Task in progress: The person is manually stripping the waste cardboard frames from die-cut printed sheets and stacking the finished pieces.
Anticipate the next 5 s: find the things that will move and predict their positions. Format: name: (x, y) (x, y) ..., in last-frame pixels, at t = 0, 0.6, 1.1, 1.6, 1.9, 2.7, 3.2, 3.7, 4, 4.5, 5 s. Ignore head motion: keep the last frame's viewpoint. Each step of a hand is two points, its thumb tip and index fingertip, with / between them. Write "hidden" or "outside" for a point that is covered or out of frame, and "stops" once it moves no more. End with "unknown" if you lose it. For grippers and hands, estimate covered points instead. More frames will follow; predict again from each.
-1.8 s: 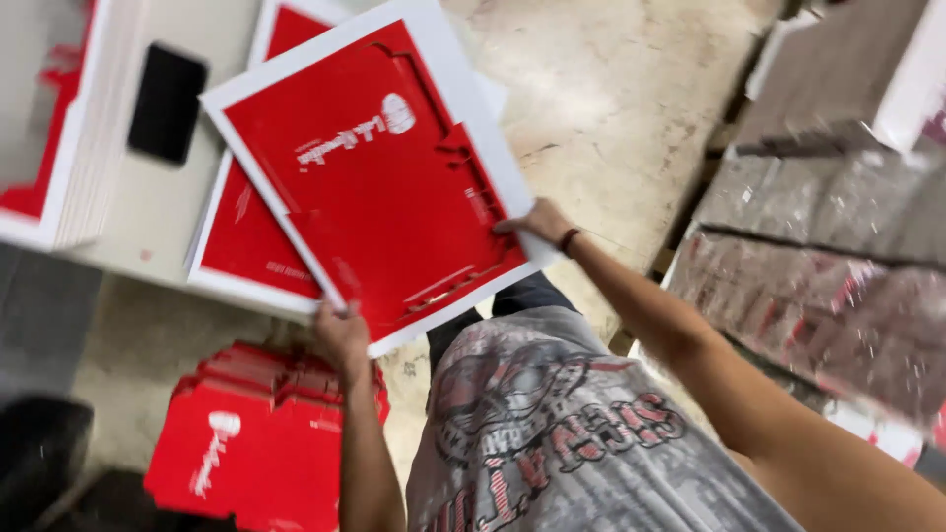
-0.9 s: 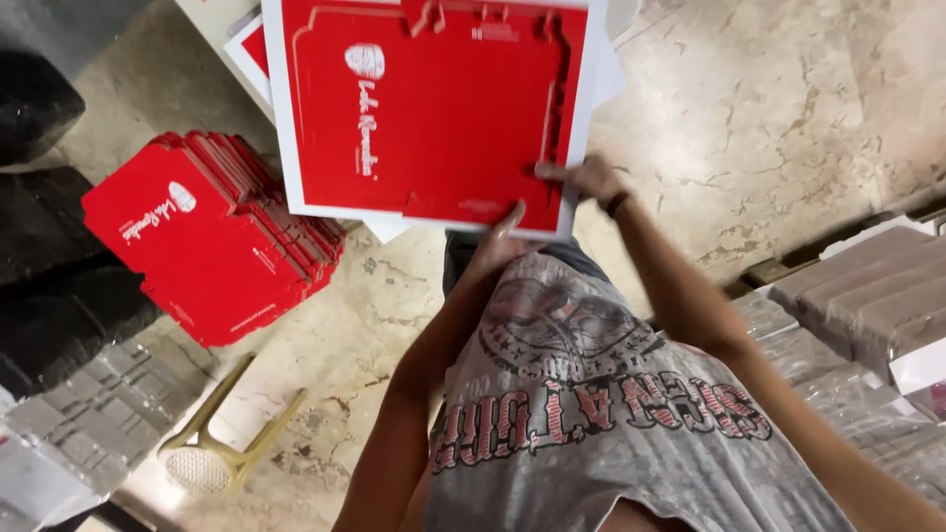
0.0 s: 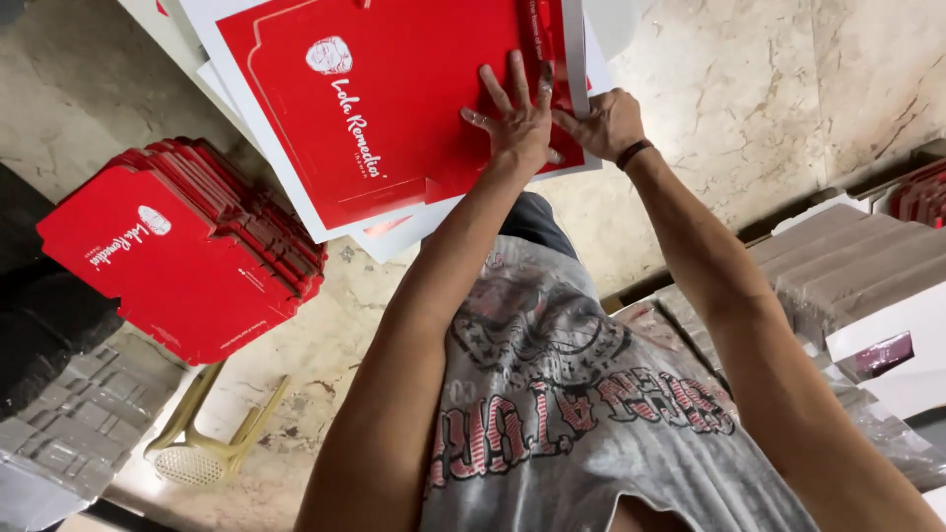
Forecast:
red die-cut box blanks: (406, 86) (416, 74) (440, 92) (460, 100) (463, 90) (451, 92) (468, 99) (463, 127) (461, 131) (470, 117) (478, 96)
white and red cardboard waste frames: (399, 81) (406, 71) (431, 88) (446, 95) (450, 83) (437, 86) (458, 95) (460, 123) (457, 127) (467, 112) (474, 91)
left hand: (556, 148)/(546, 60) (522, 137)/(545, 59) (559, 157)/(563, 67) (567, 133)/(571, 60) (576, 124)/(567, 46) (559, 121)/(555, 56) (507, 135)/(504, 64) (506, 170)/(486, 95) (493, 162)/(489, 90) (489, 160)/(497, 81) (499, 165)/(498, 83)
right hand: (552, 108)/(579, 113) (560, 106)/(581, 124) (580, 146)/(574, 159) (623, 120)/(594, 142) (607, 119)/(590, 163) (575, 165)/(582, 181) (607, 130)/(584, 161) (515, 170)/(538, 202) (518, 167)/(513, 196) (520, 171)/(515, 194) (525, 172)/(542, 207)

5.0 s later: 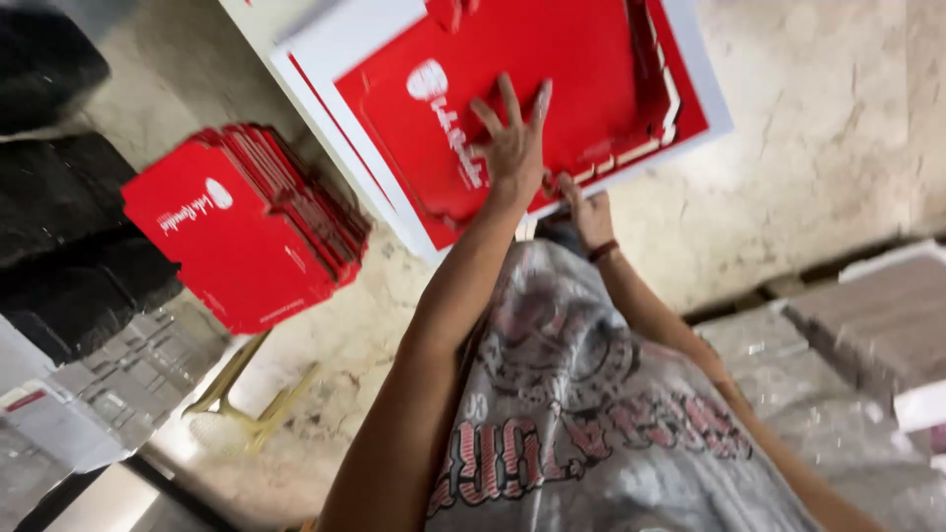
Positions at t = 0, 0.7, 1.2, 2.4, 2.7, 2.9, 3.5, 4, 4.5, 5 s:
red die-cut box blanks: (517, 96) (508, 78) (509, 94) (472, 92) (489, 134) (491, 117) (499, 115) stops
white and red cardboard waste frames: (514, 92) (486, 62) (499, 78) (462, 77) (478, 109) (465, 77) outside outside outside outside
left hand: (534, 169)/(539, 85) (410, 149)/(345, 154) (402, 158)/(350, 156) (356, 176)/(298, 172) (374, 185)/(321, 180) (364, 180)/(305, 180) (255, 46)/(187, 42) outside outside outside
right hand: (559, 177)/(573, 214) (643, 15)/outside (634, 26)/outside (618, 39)/outside (612, 59)/(641, 3) (630, 43)/outside outside outside outside outside

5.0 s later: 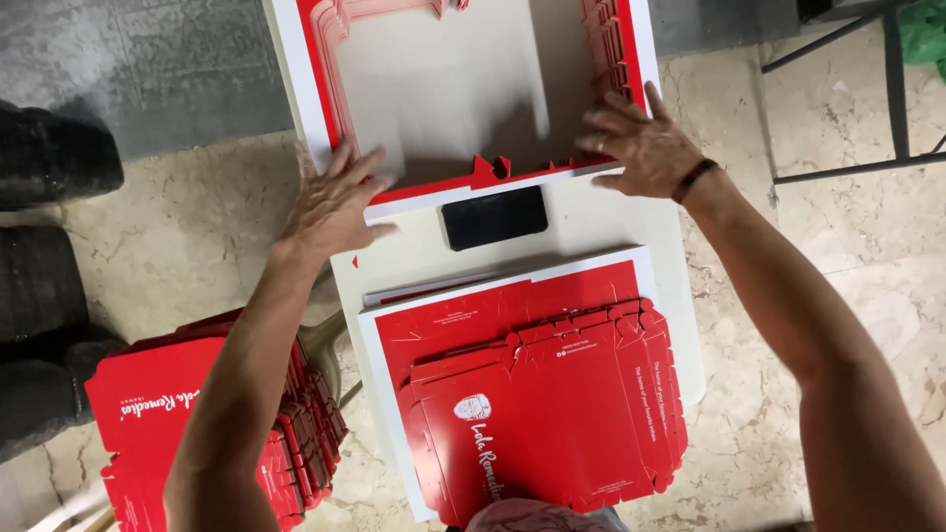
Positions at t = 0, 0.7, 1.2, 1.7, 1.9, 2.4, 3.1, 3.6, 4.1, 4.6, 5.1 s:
red die-cut box blanks: (547, 420) (547, 420) (549, 411) (546, 397) (567, 417) (623, 473) (530, 413) outside (167, 469) (204, 437) (190, 459)
white and red cardboard waste frames: (470, 81) (524, 232) stops
left hand: (394, 222)/(383, 166) (345, 174)/(267, 140) (474, 456)/(422, 429) (486, 417)/(433, 399) (500, 457)/(479, 437) outside (398, 483)/(364, 454) outside (116, 470)/(52, 449) (174, 478)/(141, 461) (194, 500)/(141, 487)
right hand: (594, 173)/(593, 141) (639, 149)/(640, 152) (526, 244)/(520, 214) (663, 382)/(672, 359) (672, 385)/(679, 362) (758, 452)/(756, 436) (674, 444)/(675, 431) outside outside (270, 491)/(298, 468) outside

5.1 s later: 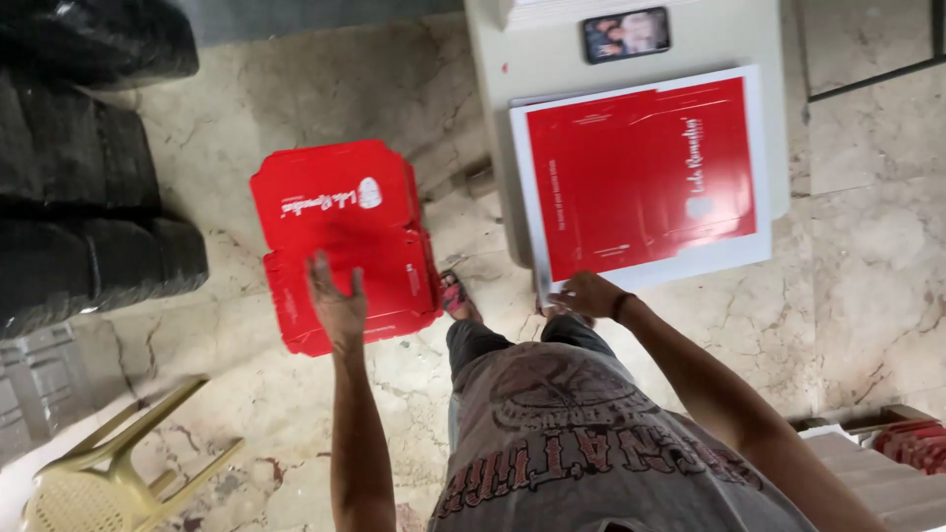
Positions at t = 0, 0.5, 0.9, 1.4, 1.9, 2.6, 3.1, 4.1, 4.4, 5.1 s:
left hand: (359, 271)/(318, 251) (563, 273)/(531, 244) (562, 263)/(529, 240) (552, 274)/(523, 263) (540, 266)/(517, 258) (552, 260)/(523, 237) (561, 259)/(525, 248) (538, 266)/(510, 261) (544, 268)/(515, 259) (554, 270)/(527, 262)
right hand: (550, 300)/(564, 309) (730, 287)/(737, 274) (748, 264)/(750, 249) (751, 218)/(754, 220) (733, 232)/(751, 233) (735, 238)/(752, 231) (742, 224)/(757, 220) (737, 232)/(745, 233) (729, 231)/(742, 231) (729, 230)/(745, 232)

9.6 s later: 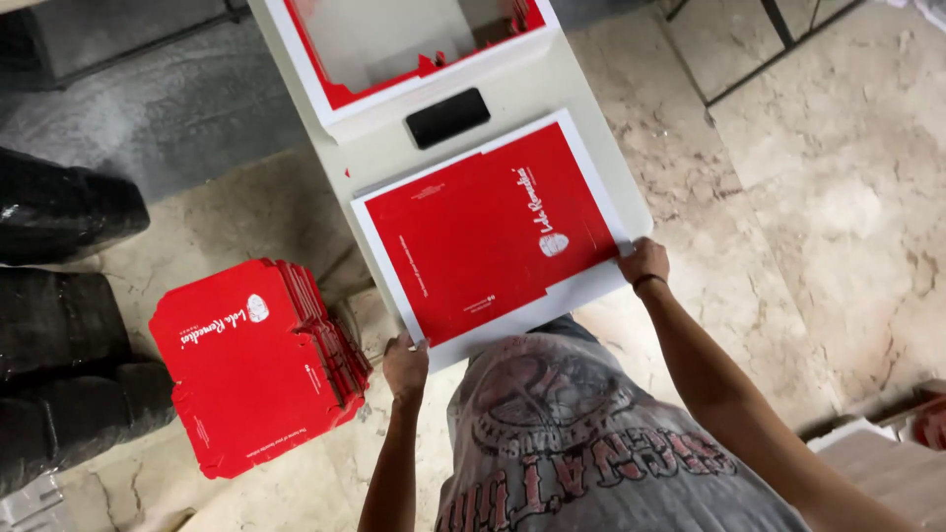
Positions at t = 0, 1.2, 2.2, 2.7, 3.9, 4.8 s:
right hand: (615, 248)/(633, 246) (613, 240)/(622, 242) (599, 261)/(626, 239) stops

